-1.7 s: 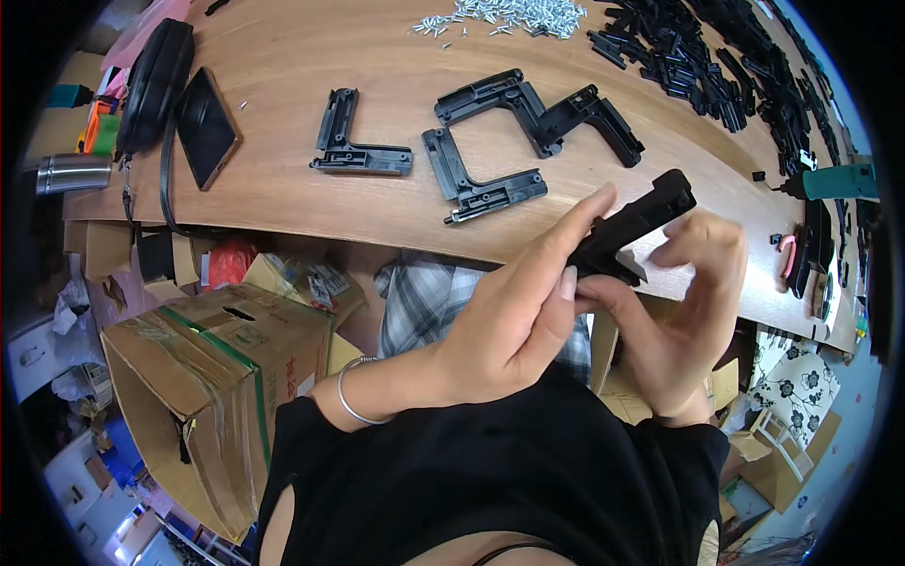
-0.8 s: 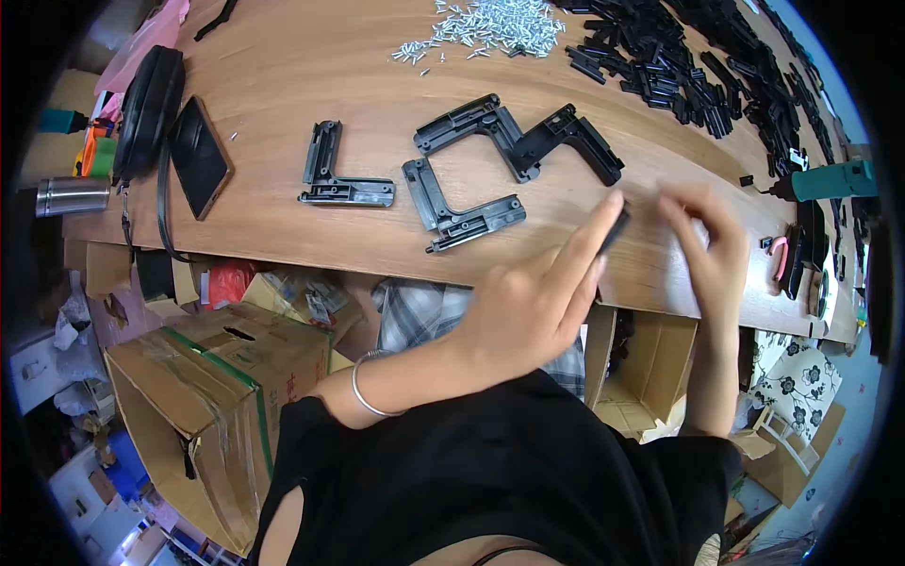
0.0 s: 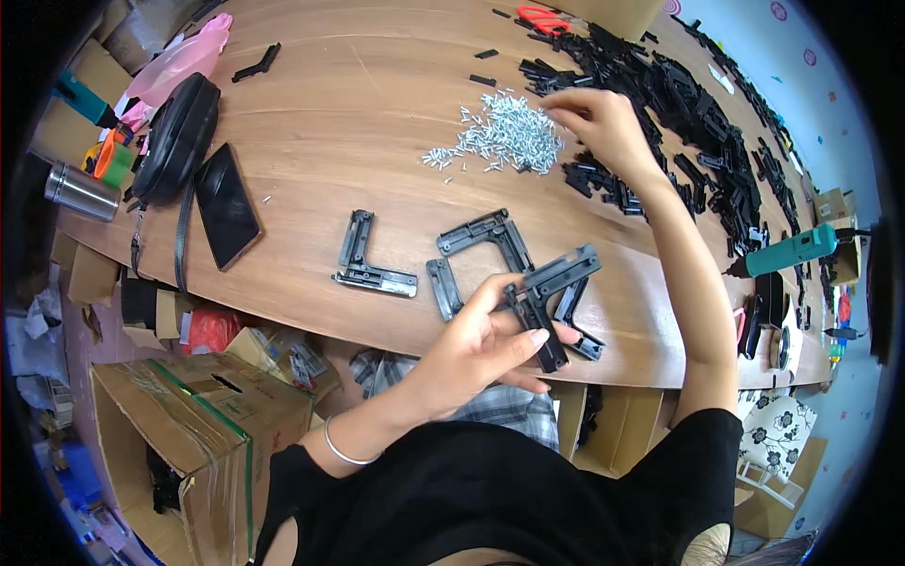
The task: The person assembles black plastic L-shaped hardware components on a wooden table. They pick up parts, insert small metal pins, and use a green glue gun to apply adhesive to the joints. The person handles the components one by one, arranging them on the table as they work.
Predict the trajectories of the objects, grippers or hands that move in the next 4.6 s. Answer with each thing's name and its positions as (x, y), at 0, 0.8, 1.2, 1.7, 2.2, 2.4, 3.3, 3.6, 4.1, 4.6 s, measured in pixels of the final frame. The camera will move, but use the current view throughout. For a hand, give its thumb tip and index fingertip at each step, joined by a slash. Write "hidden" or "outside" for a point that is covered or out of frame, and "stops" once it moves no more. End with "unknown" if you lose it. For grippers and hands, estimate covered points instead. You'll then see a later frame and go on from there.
black L-shaped plastic shell: (534, 293) (463, 288) (518, 311) (533, 343) (547, 373) (547, 374) (566, 396) (578, 427) (363, 209) (328, 177)
small black T-shaped lever: hidden (564, 174) (545, 356) (534, 373) (547, 402) (550, 406) hidden hidden hidden hidden
left hand: (542, 334)/(535, 272) (456, 293)/(468, 248) (483, 306)/(517, 270) (520, 363)/(537, 298) (539, 419)/(538, 320) (546, 429)/(537, 315) (541, 413)/(571, 349) (567, 440)/(602, 386) (350, 200)/(340, 155) (339, 170)/(314, 157)
right hand: (551, 119)/(544, 110) (590, 174)/(573, 170) (549, 357)/(558, 343) (539, 374)/(551, 365) (543, 398)/(561, 397) (546, 397)/(564, 397) (589, 404)/(576, 350) (577, 404)/(555, 404) (558, 150)/(550, 138) (563, 92)/(550, 90)

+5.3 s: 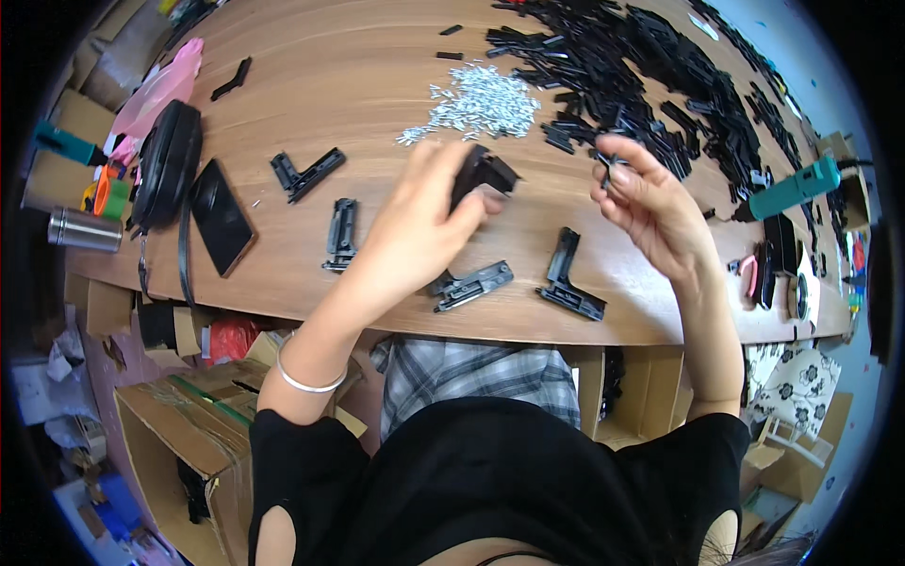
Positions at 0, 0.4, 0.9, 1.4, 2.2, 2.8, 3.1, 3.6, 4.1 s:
black L-shaped plastic shell: (479, 170) (506, 273) (548, 309) (571, 335) (574, 349) (445, 206) (452, 205) (445, 203) (425, 211)
black L-shaped plastic shell: (455, 289) (455, 289) (455, 289) (455, 289) (455, 289) (467, 302) (492, 277) stops
small black T-shaped lever: (605, 166) (635, 279) (550, 352) (566, 356) hidden hidden hidden hidden hidden
left hand: (486, 193)/(485, 154) (487, 252)/(528, 231) (517, 296)/(552, 261) (564, 365)/(558, 278) (543, 370)/(551, 304) (439, 200)/(420, 168) (458, 213)/(430, 177) (472, 210)/(457, 167) (479, 52)/(476, 45)
right hand: (619, 169)/(595, 139) (646, 278)/(635, 255) (558, 361)/(574, 344) (565, 371)/(606, 343) (583, 368)/(572, 358) (514, 330)/(490, 291) (536, 304)/(517, 269) (558, 125)/(549, 113) (561, 142)/(557, 129)

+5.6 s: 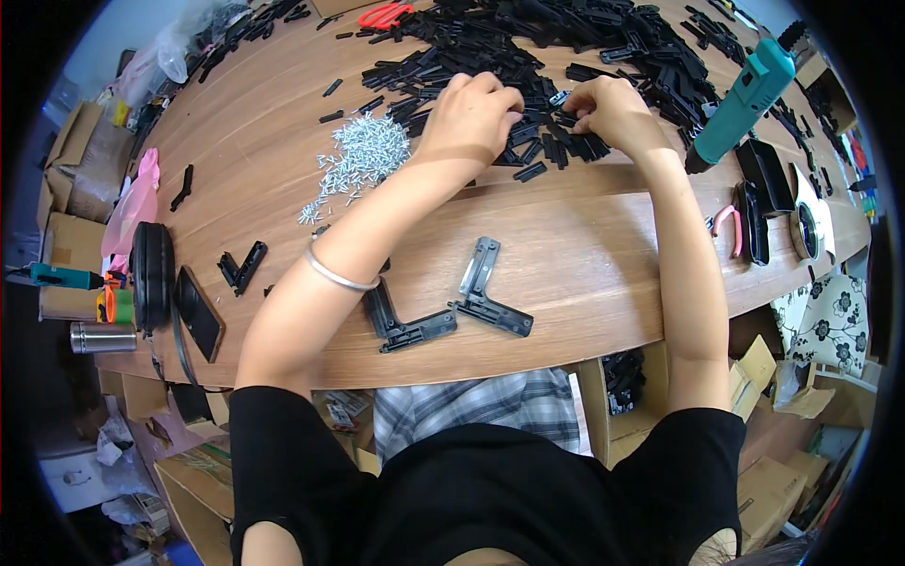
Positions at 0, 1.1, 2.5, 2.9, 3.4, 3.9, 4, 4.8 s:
small black plastic insert: hidden hidden hidden hidden hidden (505, 158) (507, 161) (469, 215)
left hand: (517, 116)/(516, 104) (468, 128)/(461, 112) (488, 320)/(485, 251) (494, 316)/(480, 253) (494, 309)/(479, 249) (473, 339)/(446, 265) (443, 352)/(414, 281) (427, 343)/(392, 289)
right hand: (584, 127)/(575, 105) (555, 151)/(546, 127) (531, 314)/(522, 297) (535, 238)/(525, 223) (532, 324)/(511, 284) (527, 159)/(518, 146) (529, 161)/(520, 148) (499, 228)/(485, 216)

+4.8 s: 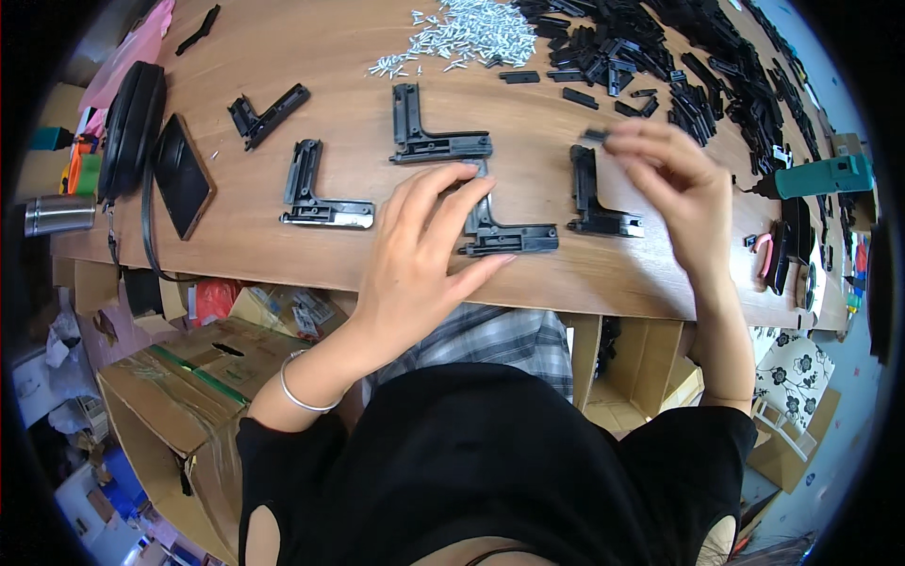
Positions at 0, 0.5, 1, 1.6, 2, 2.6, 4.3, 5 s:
black L-shaped plastic shell: (307, 207) (307, 207) (307, 207) (307, 207) (307, 207) (307, 207) (360, 209) (357, 208)
small black plastic insert: (595, 136) (505, 236) hidden hidden hidden hidden hidden hidden
small black plastic insert: (628, 109) (628, 109) (628, 113) (447, 140) (438, 154) hidden hidden hidden
left hand: (493, 258)/(484, 183) (495, 262)/(491, 178) (502, 267)/(490, 185) (410, 170)/(400, 115) (421, 169)/(407, 123) (428, 173)/(400, 121) (378, 239)/(350, 178) (388, 248)/(327, 148)
right hand: (624, 162)/(613, 144) (538, 265)/(527, 241) (642, 123)/(638, 91) (481, 146)/(471, 129) (463, 168)/(448, 144) (568, 26)/(563, 6) (556, 9)/outside (568, 18)/(565, 5)

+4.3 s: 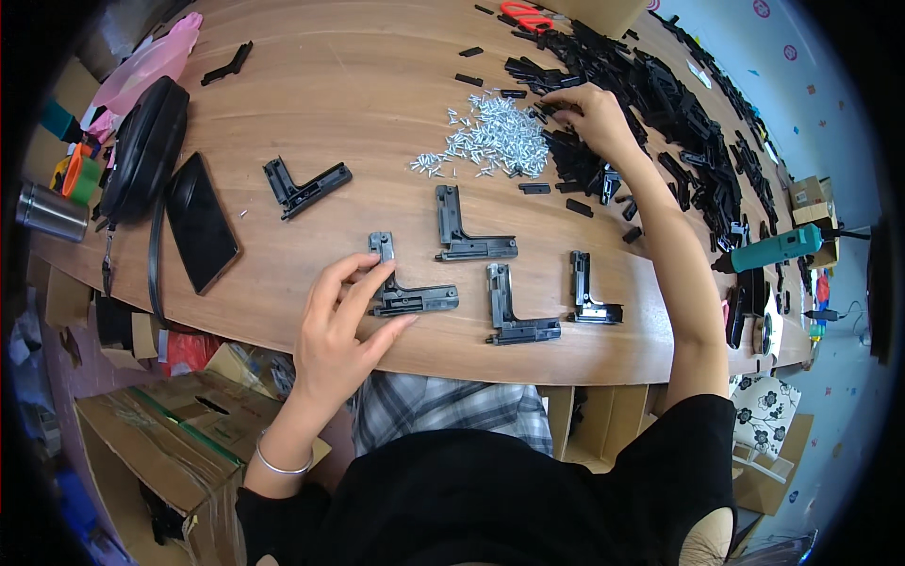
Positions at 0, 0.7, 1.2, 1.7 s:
small black plastic insert: hidden (565, 116) (411, 288) (403, 300)
left hand: (403, 322)/(388, 265) (415, 332)/(373, 235) (402, 321)/(370, 225) (400, 320)/(381, 245)
right hand: (561, 114)/(551, 97) (570, 123)/(568, 110) (447, 294)/(439, 281) (433, 325)/(411, 304)

